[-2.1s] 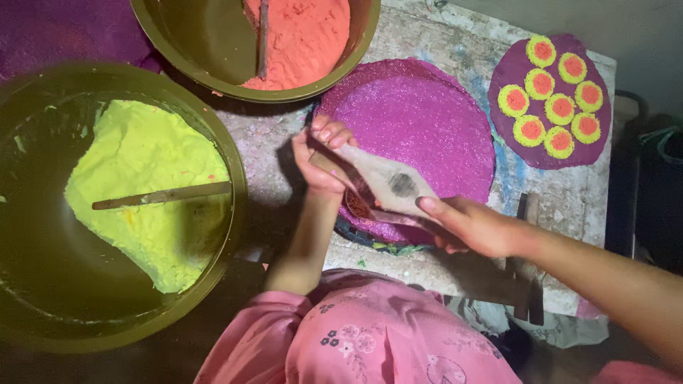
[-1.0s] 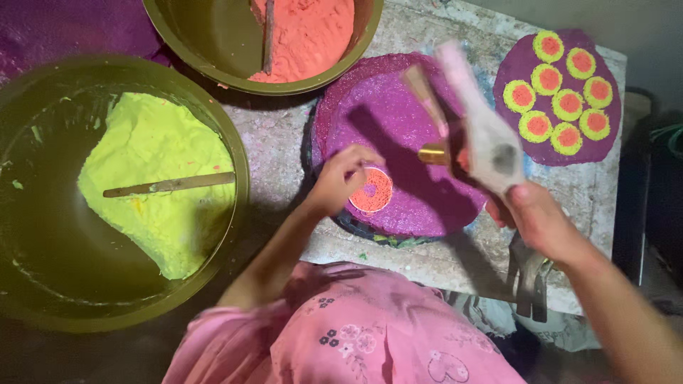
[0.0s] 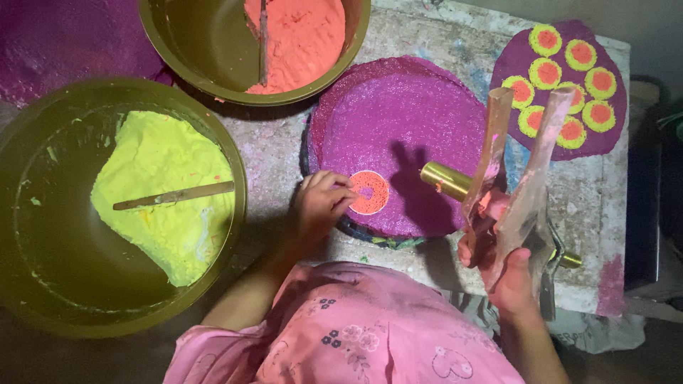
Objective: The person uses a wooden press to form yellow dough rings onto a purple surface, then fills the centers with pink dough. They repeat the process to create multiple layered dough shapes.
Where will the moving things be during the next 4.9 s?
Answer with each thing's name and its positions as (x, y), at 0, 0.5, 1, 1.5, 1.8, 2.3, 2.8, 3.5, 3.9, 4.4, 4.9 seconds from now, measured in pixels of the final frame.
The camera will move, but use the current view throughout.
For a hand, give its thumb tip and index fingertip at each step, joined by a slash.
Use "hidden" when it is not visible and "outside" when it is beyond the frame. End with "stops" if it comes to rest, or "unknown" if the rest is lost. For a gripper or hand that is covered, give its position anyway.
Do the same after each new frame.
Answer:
wooden dough press with brass barrel: (499, 211) (500, 214) (501, 212) (497, 212) (485, 201) (399, 158) (379, 158) (372, 154) (386, 136) (415, 129) (523, 172)
white plastic ring mold: (366, 193) (367, 193) (364, 179) (367, 159) (365, 171) (361, 173) (361, 173) (361, 173) (361, 173) (364, 169) (374, 126)
left hand: (352, 201)/(354, 197) (363, 221)/(357, 156) (370, 205)/(353, 145) (326, 171)/(313, 137) (359, 199)/(363, 184) (303, 87)/(330, 100) (294, 103)/(314, 118) (293, 98)/(309, 115) (311, 92)/(344, 91) (365, 193)/(356, 135) (376, 157)/(367, 85)
right hand: (534, 257)/(482, 214) (527, 257)/(477, 223) (526, 258)/(477, 221) (520, 251)/(471, 222) (509, 242)/(463, 219) (431, 166)/(436, 208) (403, 166)/(421, 196) (395, 162)/(405, 179) (410, 153)/(419, 155) (436, 153)/(425, 153) (524, 208)/(493, 201)

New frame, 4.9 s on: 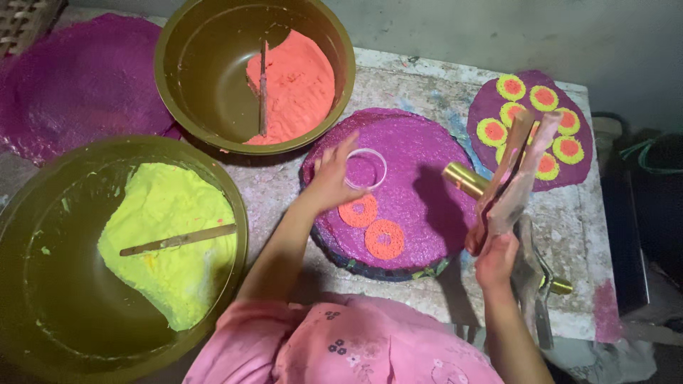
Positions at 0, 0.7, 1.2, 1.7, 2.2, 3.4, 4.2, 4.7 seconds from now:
wooden dough press with brass barrel: (502, 205) (364, 330) (240, 192) (188, 90) (182, 74) (222, 90) (219, 93) (211, 79)
wooden spatula stained with pink dough: (263, 89) (263, 89) (263, 89) (260, 61) (289, 89) (294, 78) (250, 104) (252, 81)
left hand: (368, 197)/(355, 135) (320, 334)/(336, 319) (165, 216)/(203, 216) (203, 123)/(205, 118) (199, 92)/(197, 81) (238, 97)/(230, 65) (233, 103)/(237, 108) (228, 100)/(215, 63)
right hand: (506, 238)/(479, 233) (397, 376)/(379, 304) (331, 142)/(310, 134) (236, 63)/(236, 93) (300, 78)/(289, 78) (293, 73)/(286, 68) (254, 105)/(242, 90) (258, 80)/(252, 74)

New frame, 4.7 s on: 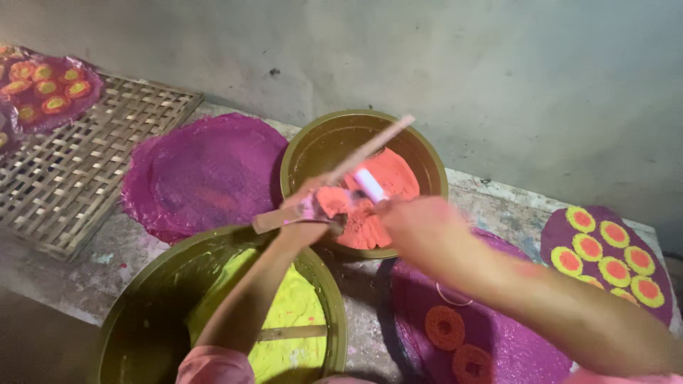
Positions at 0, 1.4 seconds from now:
wooden dough press with brass barrel: (331, 195) (339, 165)
left hand: (341, 214)/(338, 183) (344, 183)/(317, 147)
right hand: (400, 221)/(392, 213) (383, 220)/(378, 202)

